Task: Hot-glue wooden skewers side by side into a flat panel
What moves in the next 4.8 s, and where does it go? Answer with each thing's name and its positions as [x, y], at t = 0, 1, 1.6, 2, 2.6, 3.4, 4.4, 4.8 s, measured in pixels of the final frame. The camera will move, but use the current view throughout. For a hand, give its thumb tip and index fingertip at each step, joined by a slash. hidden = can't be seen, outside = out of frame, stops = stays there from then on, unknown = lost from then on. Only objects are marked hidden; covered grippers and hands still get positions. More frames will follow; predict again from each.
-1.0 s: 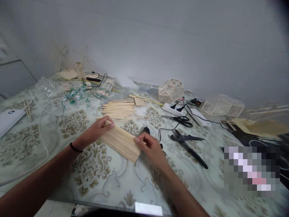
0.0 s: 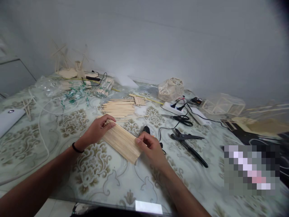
flat panel of wooden skewers: [122, 142] [119, 145] [119, 150] [119, 153] [120, 155] [121, 159] [124, 160] [123, 165]
left hand: [115, 123]/[115, 123] [116, 125]/[116, 126] [116, 127]/[115, 129] [118, 130]/[117, 132] [118, 131]/[117, 133] [120, 135]/[119, 137] [122, 137]/[122, 138] [124, 141]/[124, 140]
right hand: [135, 139]/[141, 146] [130, 143]/[136, 150] [128, 147]/[136, 155] [126, 150]/[137, 157] [126, 154]/[137, 159] [124, 156]/[137, 162] [123, 151]/[137, 159] [123, 150]/[135, 159]

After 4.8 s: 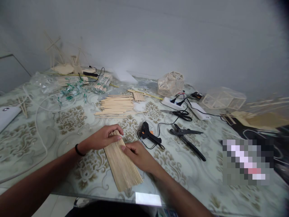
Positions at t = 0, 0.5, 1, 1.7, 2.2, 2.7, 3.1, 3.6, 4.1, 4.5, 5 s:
flat panel of wooden skewers: [121, 160] [122, 160] [123, 160] [124, 165] [122, 165] [121, 167] [121, 169] [123, 169] [121, 168] [121, 172] [121, 172]
left hand: [122, 136]/[122, 135] [123, 137]/[117, 139] [124, 137]/[115, 140] [125, 142]/[116, 145] [125, 142]/[114, 143] [125, 146]/[120, 148] [123, 148]/[119, 150] [123, 148]/[119, 151] [124, 145]/[119, 148] [125, 144]/[118, 149] [125, 142]/[118, 148]

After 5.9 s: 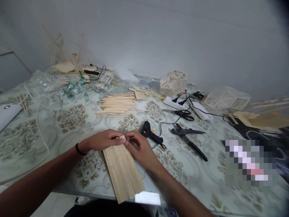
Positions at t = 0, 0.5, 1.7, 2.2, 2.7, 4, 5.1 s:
right hand: [124, 141]/[124, 140] [124, 141]/[124, 141] [124, 140]/[125, 143] [124, 140]/[124, 142] [124, 141]/[123, 141] [124, 141]/[121, 137] [125, 142]/[131, 149]

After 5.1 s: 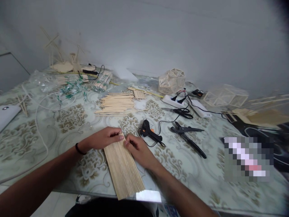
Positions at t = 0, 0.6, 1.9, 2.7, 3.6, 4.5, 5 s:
flat panel of wooden skewers: [122, 165] [121, 153] [120, 155] [121, 151] [115, 157] [117, 153] [120, 151]
left hand: [125, 136]/[116, 141] [122, 127]/[112, 132] [123, 140]/[124, 140] [125, 149]/[125, 148] [121, 154]/[120, 155] [123, 154]/[119, 154] [123, 153]/[121, 153]
right hand: [124, 140]/[130, 148] [121, 145]/[130, 153] [123, 143]/[123, 149] [130, 137]/[123, 143] [132, 139]/[137, 156] [131, 138]/[135, 154] [131, 142]/[122, 146]

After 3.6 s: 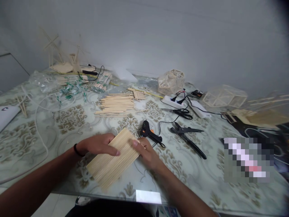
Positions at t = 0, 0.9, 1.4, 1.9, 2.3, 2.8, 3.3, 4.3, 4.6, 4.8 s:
flat panel of wooden skewers: [115, 158] [116, 154] [120, 152] [120, 149] [123, 146] stops
left hand: [121, 155]/[120, 156] [122, 155]/[119, 156] [123, 154]/[121, 154] [124, 147]/[121, 150] [125, 145]/[122, 146] [124, 140]/[124, 143] [124, 140]/[119, 146] [121, 137]/[119, 143] stops
right hand: [132, 140]/[136, 157] [131, 139]/[134, 155] [130, 143]/[122, 147] [129, 141]/[122, 143] [126, 143]/[120, 142] [126, 147]/[119, 141] [126, 144]/[122, 146] [127, 142]/[123, 147] [126, 140]/[122, 145] [126, 140]/[120, 139]

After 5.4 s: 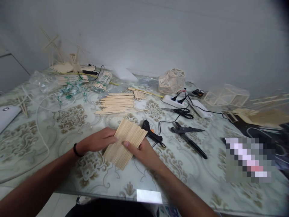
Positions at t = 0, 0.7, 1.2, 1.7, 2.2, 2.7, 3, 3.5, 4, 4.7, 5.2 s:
flat panel of wooden skewers: [125, 143] [125, 144] [125, 142] [123, 142] [124, 140] [126, 140] [126, 141] [125, 141] [126, 140] [124, 142] [121, 148]
left hand: [118, 139]/[116, 145] [117, 140]/[115, 145] [118, 139]/[118, 145] [117, 135]/[117, 142] [120, 134]/[120, 139] [121, 132]/[114, 136] [117, 134]/[113, 137] [115, 135]/[111, 137] [115, 126]/[117, 124] [108, 129]/[113, 129] [110, 128]/[114, 129]
right hand: [123, 142]/[120, 137] [124, 142]/[121, 138] [125, 141]/[122, 138] [126, 141]/[121, 136] [126, 139]/[121, 136] [127, 137]/[121, 133] [126, 138]/[121, 136] [126, 139]/[121, 136] [126, 139]/[122, 136] [124, 141]/[121, 139] [122, 150]/[117, 140]

